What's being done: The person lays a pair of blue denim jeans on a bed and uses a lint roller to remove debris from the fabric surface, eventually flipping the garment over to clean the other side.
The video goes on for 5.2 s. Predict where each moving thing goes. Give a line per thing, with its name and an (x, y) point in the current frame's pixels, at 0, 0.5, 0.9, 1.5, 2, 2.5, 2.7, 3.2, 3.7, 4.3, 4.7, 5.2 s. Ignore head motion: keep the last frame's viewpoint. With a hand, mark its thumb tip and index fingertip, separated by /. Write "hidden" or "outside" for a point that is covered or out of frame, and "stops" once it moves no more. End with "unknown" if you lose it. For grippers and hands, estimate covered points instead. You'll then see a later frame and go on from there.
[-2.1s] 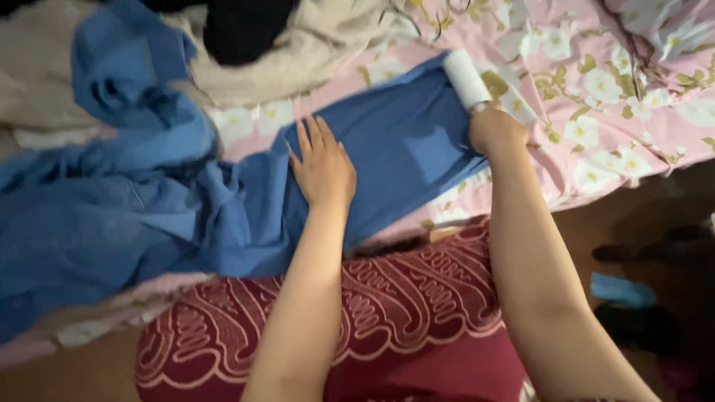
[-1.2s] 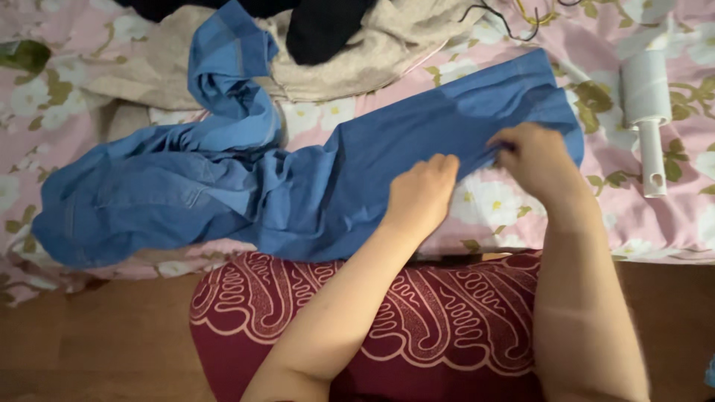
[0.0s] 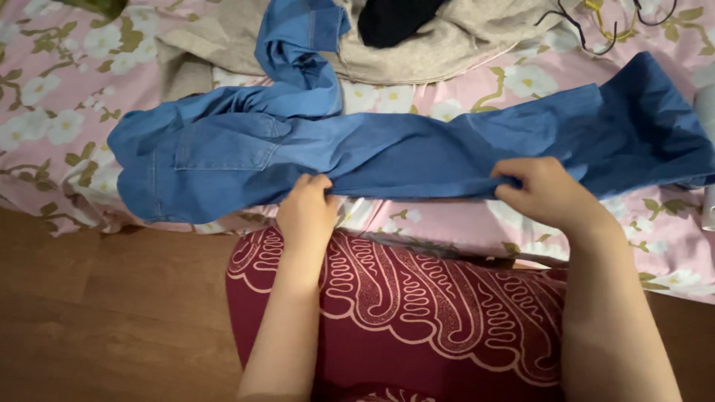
blue denim jeans: (374, 151) (349, 137) (352, 56) (378, 107) (385, 107) (378, 95) (374, 18) (394, 114) (400, 112) (413, 112) (412, 113) (421, 121)
left hand: (331, 196)/(328, 183) (280, 139)/(272, 124) (202, 50)/(188, 32) (282, 95)/(260, 102) (315, 115)/(309, 108) (255, 71)/(251, 63) outside (352, 187)/(343, 181) (396, 188)/(398, 178) (402, 198)/(401, 190) (445, 189)/(445, 183) (490, 204)/(493, 199)
right hand: (502, 187)/(495, 172) (535, 120)/(531, 112) (611, 25)/(608, 0) (543, 119)/(541, 105) (590, 118)/(587, 95) (586, 84)/(583, 62) (635, 19)/outside (625, 129)/(606, 109) (692, 66)/outside outside (653, 116)/(685, 94) (567, 101)/(581, 85)

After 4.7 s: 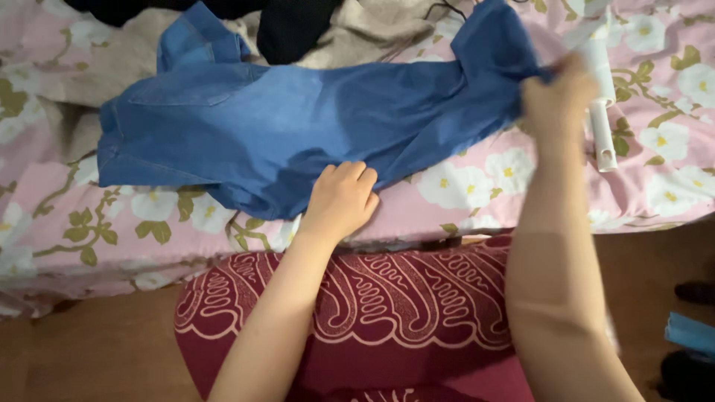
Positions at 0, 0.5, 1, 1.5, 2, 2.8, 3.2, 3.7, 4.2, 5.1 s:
blue denim jeans: (318, 125) (329, 130) (328, 137) (319, 138) (317, 135) (299, 140) stops
white lint roller: (600, 95) (600, 95) (600, 95) (600, 95) (600, 95) (509, 61) (426, 87) (419, 89) (504, 55) (420, 115)
left hand: (371, 191)/(369, 185) (414, 196)/(416, 192) (423, 211)/(426, 198) (428, 210)/(434, 193) (440, 194)/(444, 151) (402, 120)/(386, 94) (385, 113)/(366, 86) (431, 143)/(394, 100) (442, 158)/(393, 98) (441, 172)/(388, 100)
right hand: (538, 86)/(558, 63) (463, 86)/(471, 69) (426, 65)/(435, 50) (368, 75)/(373, 56) (464, 56)/(468, 44) (520, 125)/(527, 119) (457, 132)/(482, 136) (459, 139)/(481, 140) (530, 104)/(551, 115) (463, 155)/(484, 158)

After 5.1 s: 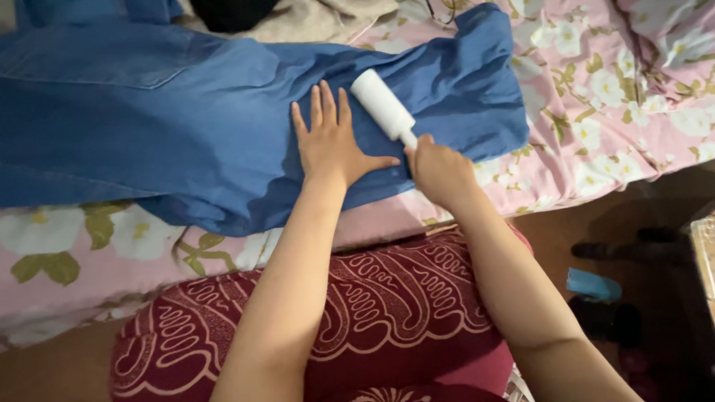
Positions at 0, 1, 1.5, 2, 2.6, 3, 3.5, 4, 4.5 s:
blue denim jeans: (246, 132) (246, 132) (246, 132) (236, 132) (238, 127) (235, 129) (230, 128) (236, 126) (231, 129)
white lint roller: (387, 109) (491, 90) (473, 104) (323, 150) (334, 27) (335, 122) outside (317, 57) (307, 151)
left hand: (397, 169)/(338, 87) (396, 166)/(343, 88) (385, 177)/(345, 104) (315, 206)/(322, 204) (321, 207)/(330, 200) (358, 202)/(356, 204) (325, 205)/(330, 201) (318, 208)/(324, 207) (322, 206)/(325, 207)
right hand: (411, 151)/(428, 154) (486, 133)/(497, 143) (473, 147)/(486, 154) (391, 167)/(383, 144) (377, 61)/(378, 47) (392, 123)/(384, 103) (417, 26)/(420, 10) (360, 74)/(369, 59) (359, 136)/(361, 121)

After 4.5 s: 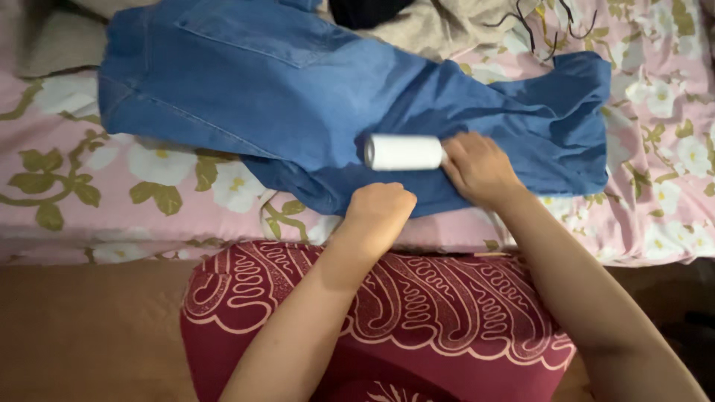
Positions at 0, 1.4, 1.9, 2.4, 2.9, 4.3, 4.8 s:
white lint roller: (409, 153) (425, 170) (491, 33) (436, 89) (429, 163) (517, 39) (604, 128)
left hand: (398, 207)/(399, 210) (399, 208)/(404, 212) (397, 212)/(404, 211) (391, 213)/(398, 215) (395, 209)/(399, 210) (406, 212)/(408, 200) (403, 179)/(411, 171)
right hand: (445, 153)/(450, 139) (466, 175)/(471, 161) (499, 73)/(492, 81) (460, 116)/(472, 112) (468, 169)/(471, 160) (505, 87)/(505, 92) (578, 168)/(588, 165)

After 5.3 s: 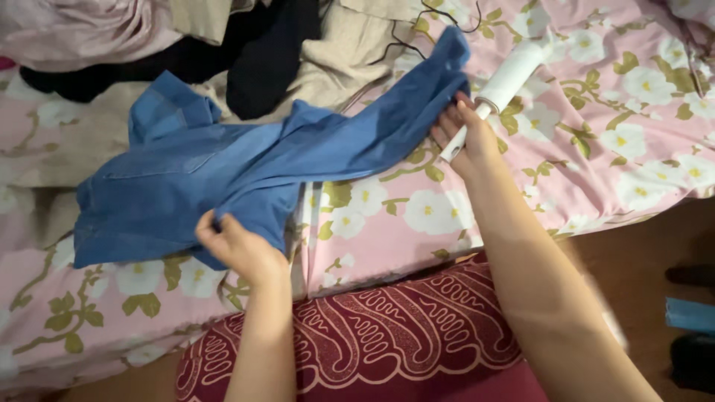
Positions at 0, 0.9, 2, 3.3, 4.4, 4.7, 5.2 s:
blue denim jeans: (263, 173) (284, 171) (292, 175) (266, 186) stops
white lint roller: (503, 89) (576, 66) (497, 97) (423, 61) (441, 143) (448, 93) (436, 174)
left hand: (222, 216)/(214, 209) (372, 184)/(371, 178) (490, 175)/(471, 152) (419, 202)/(412, 196) (426, 202)/(405, 180) stops
right hand: (461, 102)/(459, 91) (517, 105)/(517, 105) (473, 140)/(472, 146) (425, 98)/(435, 90) (474, 157)/(485, 141) (474, 113)/(487, 101) (472, 181)/(475, 164)

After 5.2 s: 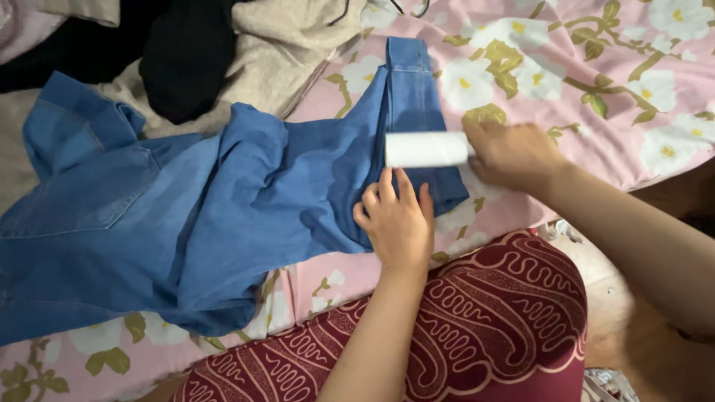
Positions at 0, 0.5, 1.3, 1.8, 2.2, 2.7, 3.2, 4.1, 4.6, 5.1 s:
blue denim jeans: (232, 203) (230, 203) (238, 203) (235, 204) (234, 202) (233, 204) (233, 202) (231, 203) (233, 205) (224, 218)
white lint roller: (431, 148) (470, 21) (445, 174) (430, 94) (423, 51) (443, 45) (432, 57) (423, 80) (419, 83) (490, 53)
left hand: (425, 190)/(399, 171) (432, 192)/(417, 175) (450, 205)/(439, 194) (449, 204)/(440, 195) (449, 204)/(439, 195) (448, 205)/(439, 196) (446, 205)/(438, 195) (447, 202)/(436, 193) (448, 203)/(439, 194) (419, 175)/(408, 160)
right hand: (474, 151)/(475, 130) (493, 73)/(500, 44) (474, 137)/(469, 131) (479, 71)/(484, 89) (471, 50)/(482, 74) (493, 46)/(504, 65) (484, 59)/(492, 77) (488, 71)/(488, 85) (475, 70)/(484, 85) (434, 223)/(419, 139)

